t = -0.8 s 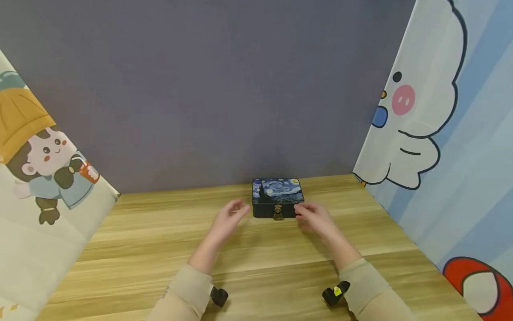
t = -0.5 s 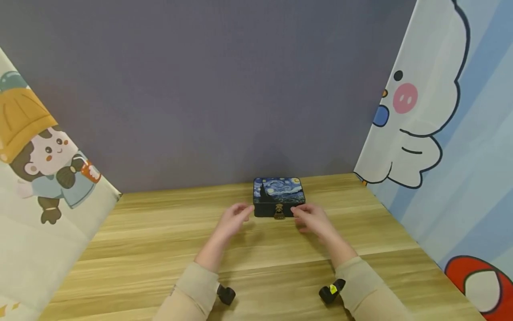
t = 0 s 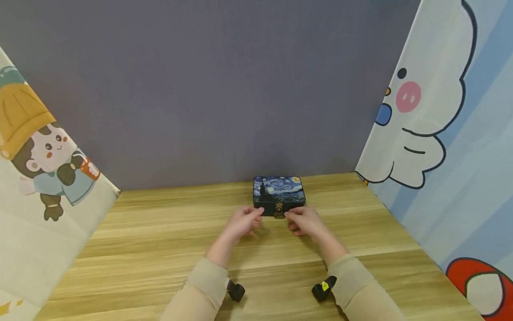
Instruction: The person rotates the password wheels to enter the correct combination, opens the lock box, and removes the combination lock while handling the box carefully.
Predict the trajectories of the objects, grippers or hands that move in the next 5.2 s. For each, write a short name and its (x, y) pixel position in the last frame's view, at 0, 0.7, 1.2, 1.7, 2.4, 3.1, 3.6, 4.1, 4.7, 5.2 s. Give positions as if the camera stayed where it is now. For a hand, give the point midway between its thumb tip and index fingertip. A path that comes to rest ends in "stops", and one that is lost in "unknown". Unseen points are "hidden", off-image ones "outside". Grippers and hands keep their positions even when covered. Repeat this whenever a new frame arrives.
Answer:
left hand: (263, 211) (274, 217) stops

